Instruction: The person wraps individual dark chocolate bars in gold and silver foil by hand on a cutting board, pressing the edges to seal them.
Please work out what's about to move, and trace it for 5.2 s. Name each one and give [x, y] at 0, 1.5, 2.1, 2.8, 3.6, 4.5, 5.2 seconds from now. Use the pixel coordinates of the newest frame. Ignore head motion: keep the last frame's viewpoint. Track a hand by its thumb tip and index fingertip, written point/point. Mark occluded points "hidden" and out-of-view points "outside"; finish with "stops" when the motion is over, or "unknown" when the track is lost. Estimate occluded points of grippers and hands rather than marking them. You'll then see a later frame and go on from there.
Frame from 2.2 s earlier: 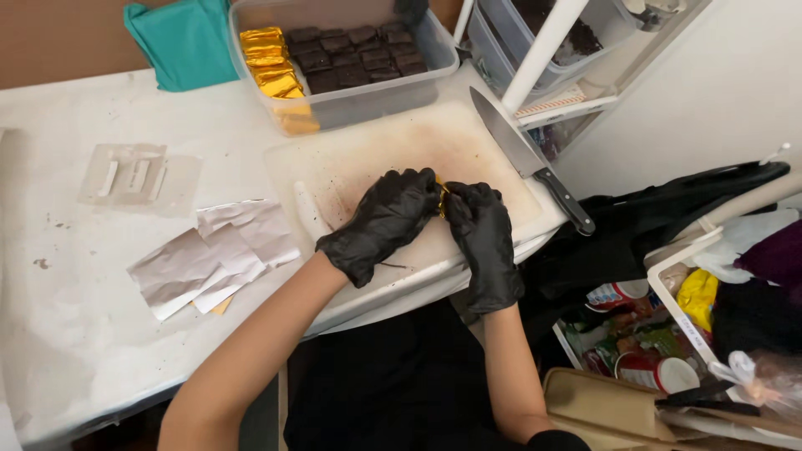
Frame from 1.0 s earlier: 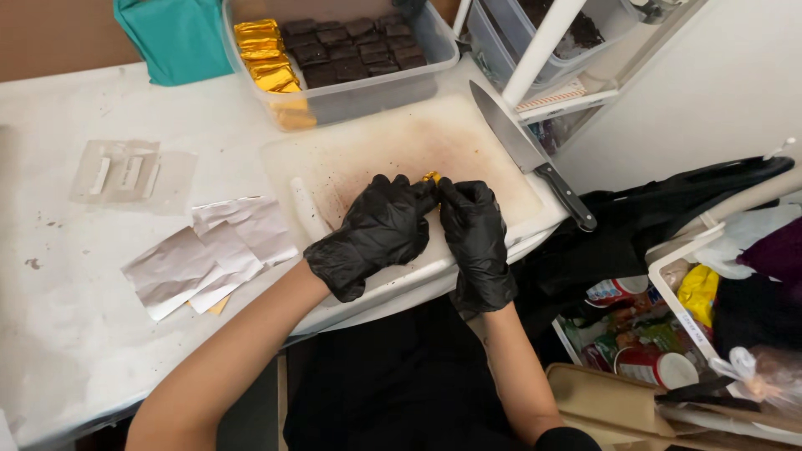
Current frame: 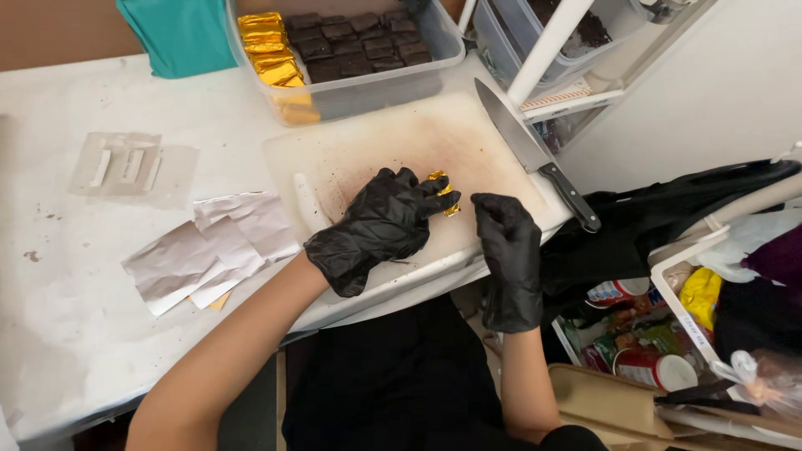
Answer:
gold-wrapped chocolate bar: [445, 193] [452, 204] [451, 207] [450, 203] [454, 200] [432, 156] [437, 161]
left hand: [429, 232]/[455, 197] [444, 213]/[455, 181] [450, 203]/[449, 177] [450, 196]/[441, 199] [450, 193]/[439, 188] [435, 152]/[429, 137] [433, 179]/[438, 156]
right hand: [473, 208]/[478, 192] [456, 204]/[467, 202] [464, 217]/[455, 195] [452, 212]/[456, 206] [478, 200]/[468, 187] [435, 167]/[437, 144] [433, 167]/[445, 138]

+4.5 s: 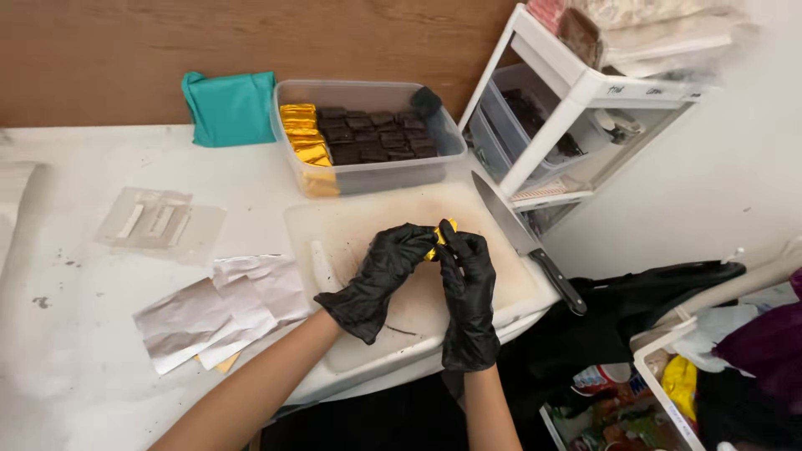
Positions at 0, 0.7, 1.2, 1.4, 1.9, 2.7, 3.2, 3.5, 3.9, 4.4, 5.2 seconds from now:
gold-wrapped chocolate bar: [440, 238] [442, 243] [442, 245] [457, 241] [440, 236] [418, 174] [331, 153] [320, 160] stops
pile of foil sheets: [219, 313] [219, 313] [219, 313] [219, 313] [219, 313] [219, 313] [219, 313] [219, 313] [219, 313] [219, 313] [243, 310]
left hand: [440, 235]/[434, 220] [439, 258]/[442, 238] [439, 237]/[437, 235] [432, 226]/[438, 242] [434, 237]/[434, 244] [404, 251]/[402, 249] [401, 284]/[406, 260] [398, 282]/[405, 261] [403, 305]/[415, 292] [381, 280]/[380, 249] [255, 369]/[256, 334]
right hand: [443, 248]/[445, 229] [437, 247]/[450, 223] [434, 245]/[442, 236] [441, 251]/[447, 236] [471, 244]/[478, 220] [417, 186]/[424, 170] [336, 161]/[329, 134] [334, 166]/[329, 156] [342, 157]/[330, 148] [334, 290]/[320, 269] [289, 356]/[281, 330]

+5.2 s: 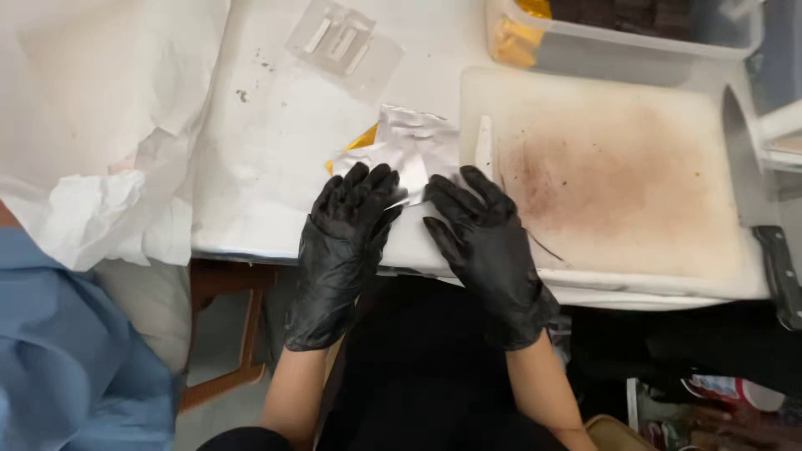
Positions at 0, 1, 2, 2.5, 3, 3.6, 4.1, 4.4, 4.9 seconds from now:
gold and silver foil wrapper: hidden [484, 237] [655, 191] [659, 206] [646, 188] [650, 179] [640, 196] [648, 191] [652, 197]
left hand: [391, 218]/[401, 185] [481, 240]/[490, 229] [632, 225]/[659, 182] [640, 251]/[674, 206] [641, 249]/[659, 212] [617, 242]/[649, 212] [635, 252]/[647, 205] [644, 242]/[657, 180] [637, 230]/[654, 174]
right hand: [425, 219]/[425, 191] [496, 235]/[496, 218] [682, 233]/[694, 213] [699, 243]/[712, 232] [686, 242]/[695, 222] [613, 231]/[651, 167] [663, 221]/[720, 171] [680, 187]/[742, 127] outside

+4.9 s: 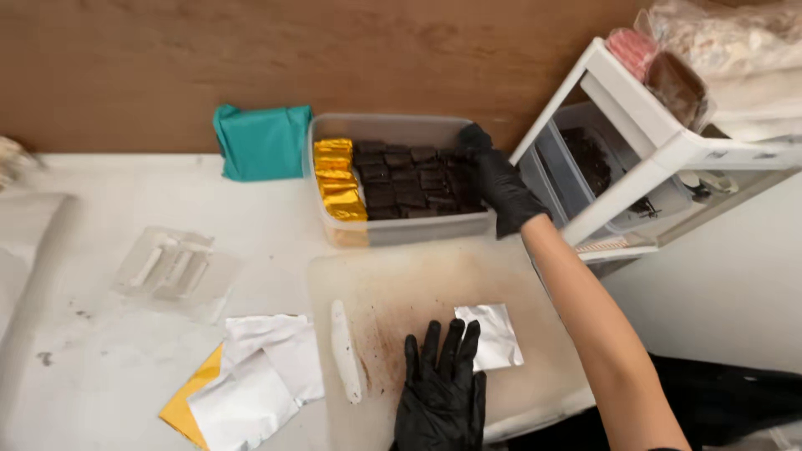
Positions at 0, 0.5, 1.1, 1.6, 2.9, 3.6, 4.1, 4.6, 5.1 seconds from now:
dark chocolate bar: hidden hidden [513, 253] [489, 338] [491, 329] [492, 330] [493, 331] [490, 327] [497, 333]
left hand: [488, 372]/[479, 325] [474, 370]/[463, 324] [470, 379]/[471, 339] [483, 386]/[481, 352] [476, 409]/[482, 370] [468, 378]/[477, 349] [468, 385]/[478, 349] [467, 369]/[476, 342] [484, 348]/[487, 324]
right hand: [451, 160]/[452, 145] [459, 155]/[475, 132] [516, 262]/[526, 247] [509, 349]/[509, 330] [518, 327]/[500, 310] [531, 318]/[526, 299] [505, 345]/[510, 320] [493, 365]/[498, 332] [487, 367]/[493, 338]

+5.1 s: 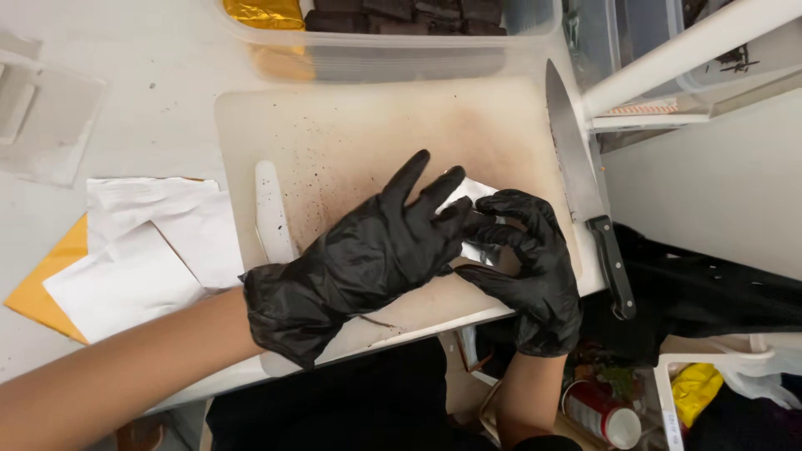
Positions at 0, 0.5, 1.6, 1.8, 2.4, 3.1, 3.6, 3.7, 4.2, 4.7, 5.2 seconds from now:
left hand: [457, 239]/[467, 208] [453, 220]/[471, 196] [446, 243]/[452, 209] [450, 237]/[447, 209] [449, 244]/[455, 189] [457, 261]/[477, 225] [457, 273]/[468, 237] [457, 272]/[471, 233] [443, 221]/[467, 183] [446, 256]/[466, 233] [447, 260]/[466, 234]
right hand: [458, 259]/[471, 227] [461, 259]/[477, 220] [480, 236]/[488, 213] [475, 236]/[489, 212] [484, 223]/[493, 217] [520, 220]/[509, 198] [522, 223]/[509, 219] [500, 228]/[498, 216] [480, 238]/[484, 221] [494, 230]/[504, 208] [492, 217]/[497, 181]

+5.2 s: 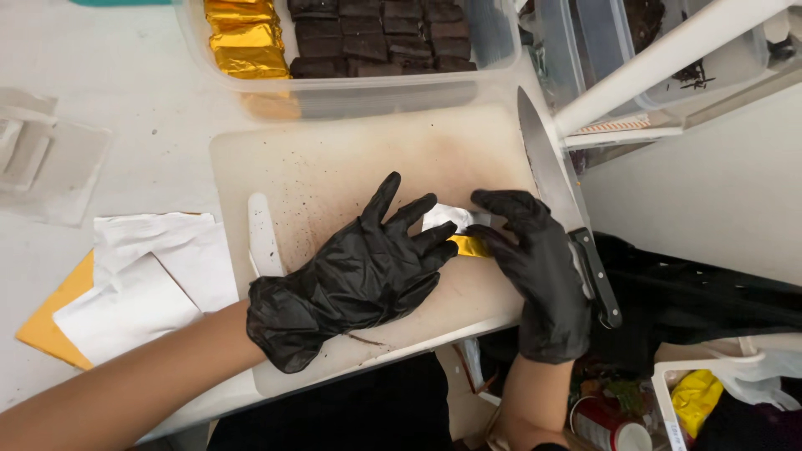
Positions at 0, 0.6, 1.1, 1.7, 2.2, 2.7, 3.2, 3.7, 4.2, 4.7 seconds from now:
left hand: [434, 273]/[451, 248] [437, 273]/[466, 236] [440, 278]/[461, 238] [437, 277]/[454, 245] [450, 285]/[464, 243] [458, 297]/[476, 241] [440, 274]/[468, 251] [426, 253]/[445, 208] [421, 257]/[454, 231] [420, 253]/[458, 240]
right hand: [475, 231]/[477, 197] [477, 226]/[472, 220] [470, 253]/[468, 226] [494, 244]/[492, 226] [461, 269]/[476, 223] [471, 259]/[472, 237] [503, 260]/[501, 243] [460, 264]/[472, 243] [450, 257]/[486, 241] [478, 292]/[469, 266]

